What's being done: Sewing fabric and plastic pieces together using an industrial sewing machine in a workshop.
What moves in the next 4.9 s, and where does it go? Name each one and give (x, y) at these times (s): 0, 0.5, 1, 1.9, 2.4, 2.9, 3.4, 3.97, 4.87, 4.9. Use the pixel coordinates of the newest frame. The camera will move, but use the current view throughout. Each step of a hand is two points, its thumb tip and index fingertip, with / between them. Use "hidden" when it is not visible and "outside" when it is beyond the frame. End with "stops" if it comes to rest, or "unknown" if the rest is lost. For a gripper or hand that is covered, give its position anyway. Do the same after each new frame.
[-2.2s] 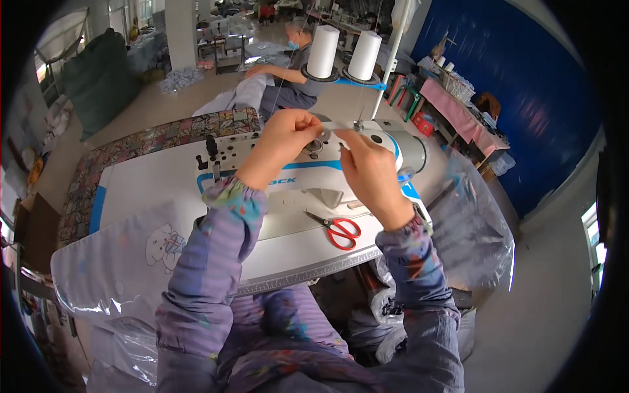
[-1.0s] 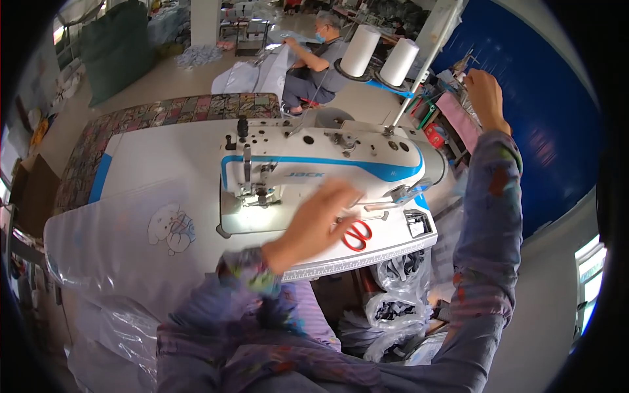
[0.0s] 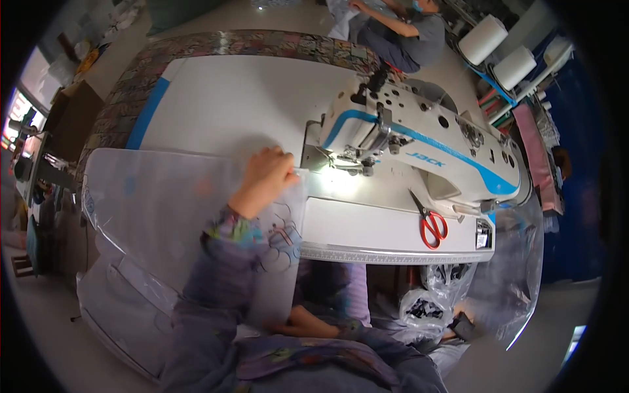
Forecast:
lavender cartoon-print fabric panel with clear plastic layer: (187, 211) (207, 216) (206, 211) (210, 197) (206, 197) (209, 196) (208, 196) (210, 192) (218, 210) (217, 210)
left hand: (295, 177)/(285, 170) (307, 188)/(294, 183) (311, 184)/(303, 177) (319, 166)/(314, 165) (319, 167)/(315, 166) (320, 167)/(315, 167) (320, 162)/(317, 160) (325, 157)/(315, 152) (316, 221)/(320, 202) (316, 224)/(320, 205)
right hand: (269, 325)/(267, 320) (325, 209)/(329, 196) (316, 195)/(316, 195) (328, 193)/(330, 171) (328, 193)/(333, 169) (328, 194)/(333, 168) (330, 190)/(335, 172) (372, 169)/(375, 166) (279, 304)/(277, 290) (274, 310)/(272, 296)

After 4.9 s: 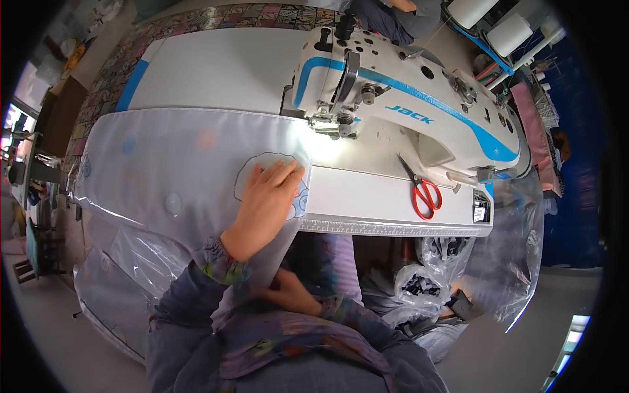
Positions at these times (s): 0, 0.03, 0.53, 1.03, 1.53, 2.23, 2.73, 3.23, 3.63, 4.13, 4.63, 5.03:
lavender cartoon-print fabric panel with clear plastic layer: (192, 182) (191, 182) (191, 179) (190, 167) (187, 166) (171, 161) (168, 155) (165, 155) (201, 172) (196, 177) (186, 186) (190, 178)
red-handled scissors: (422, 190) (422, 190) (422, 190) (422, 190) (422, 190) (311, 185) (255, 132) (264, 164) (386, 200) (405, 188) stops
left hand: (296, 189)/(299, 169) (296, 192)/(300, 171) (301, 199)/(305, 173) (304, 180)/(305, 157) (287, 115)/(287, 115) (258, 136)/(257, 135) (254, 136)/(254, 131) (227, 139)/(219, 124) (90, 200)/(95, 203) (80, 198)/(77, 185) (46, 176)/(48, 155) (196, 153)/(201, 132)
right hand: (262, 281)/(261, 266) (258, 286)/(256, 272) (274, 295)/(267, 287) (279, 259)/(273, 250) (309, 241)/(305, 232) (323, 193)/(308, 173) (262, 109)/(247, 128) (261, 159)/(256, 162) (388, 206)/(390, 189) (279, 260)/(278, 231) (266, 276)/(258, 267) (250, 270)/(248, 267)

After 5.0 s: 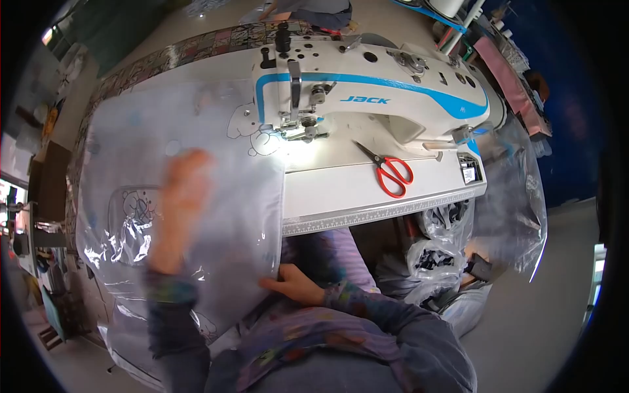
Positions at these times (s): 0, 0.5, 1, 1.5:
lavender cartoon-print fabric panel with clear plastic layer: (187, 211) (191, 201) (210, 186) (203, 198)
left hand: (186, 186)/(185, 166) (282, 212)/(281, 188) (297, 235)/(291, 203) (282, 228)/(282, 207)
right hand: (262, 283)/(260, 281) (282, 282)/(278, 275) (442, 220)/(448, 222) (484, 197)/(480, 198)

